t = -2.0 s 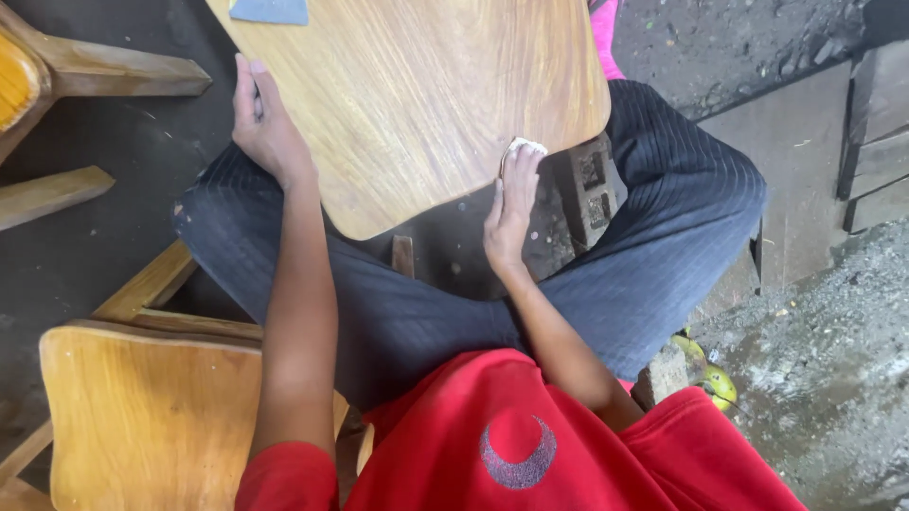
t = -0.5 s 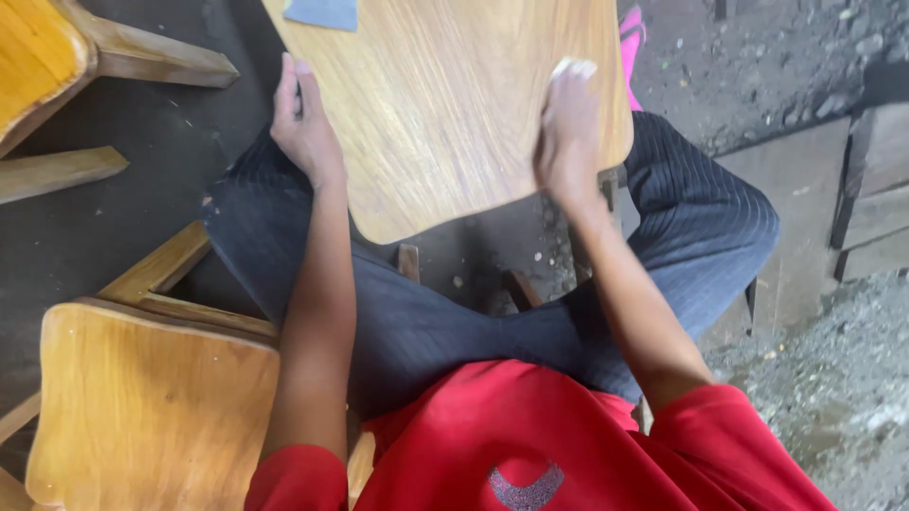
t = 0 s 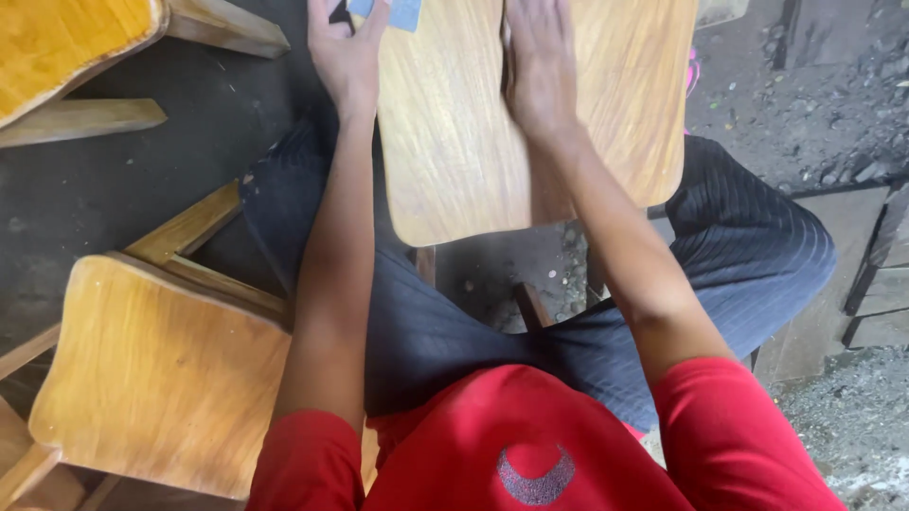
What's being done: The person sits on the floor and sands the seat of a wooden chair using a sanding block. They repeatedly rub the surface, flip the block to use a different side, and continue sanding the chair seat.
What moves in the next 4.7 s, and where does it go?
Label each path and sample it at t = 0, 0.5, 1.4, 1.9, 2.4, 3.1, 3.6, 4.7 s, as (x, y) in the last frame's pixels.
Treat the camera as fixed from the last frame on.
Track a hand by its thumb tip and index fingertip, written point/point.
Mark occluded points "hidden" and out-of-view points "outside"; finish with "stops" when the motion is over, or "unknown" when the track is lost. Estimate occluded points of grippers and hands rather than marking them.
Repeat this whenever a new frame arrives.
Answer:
white folded sanding pad: (576, 55) outside (389, 101) (365, 53) (393, 213) hidden hidden hidden
gray metal scraper with yellowish putty: (393, 10) (391, 7) (287, 102) (266, 88) (271, 95) (280, 99) (307, 81) (377, 69)
left hand: (381, 2)/outside outside (285, 85)/(270, 68) (253, 77)/(235, 61) (252, 86)/(231, 70) (257, 85)/(233, 71) (284, 73)/(269, 64) (368, 59)/(351, 42)
right hand: (518, 45)/(503, 2) (484, 56)/(486, 3) (397, 137)/(367, 103) (392, 77)/(346, 62) (430, 223)/(378, 219) (384, 59)/(365, 11) outside unknown

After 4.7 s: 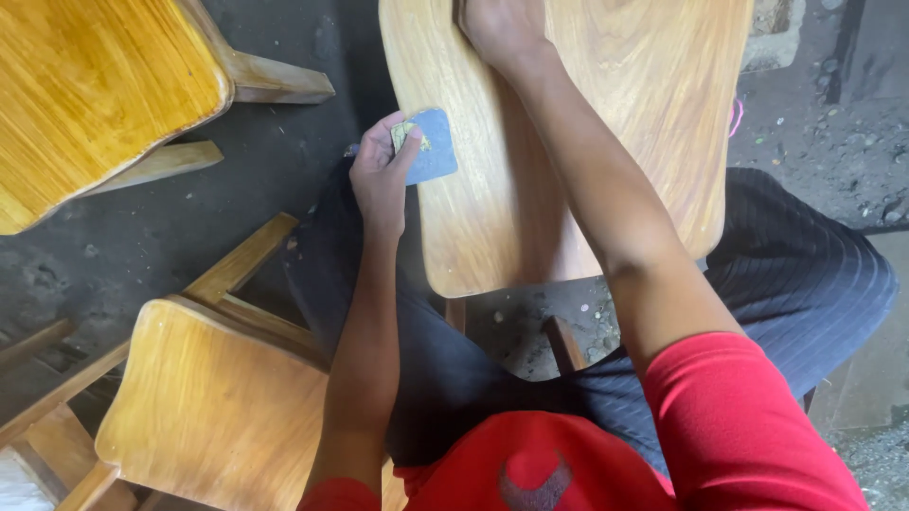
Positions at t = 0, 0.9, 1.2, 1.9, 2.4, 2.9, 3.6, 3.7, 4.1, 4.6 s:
white folded sanding pad: hidden (514, 86) (529, 51) outside hidden hidden hidden hidden (435, 80) (455, 266)
gray metal scraper with yellowish putty: (425, 146) (432, 143) (434, 144) (430, 145) (427, 134) (429, 139) (408, 131) (384, 120) (351, 137) (230, 376)
left hand: (416, 132)/(401, 114) (413, 126)/(396, 107) (420, 128)/(398, 107) (422, 134)/(404, 117) (415, 122)/(397, 107) (414, 132)/(400, 117) (386, 127)/(373, 109) (367, 122)/(350, 103) (333, 139)/(315, 123) (220, 381)/(216, 376)

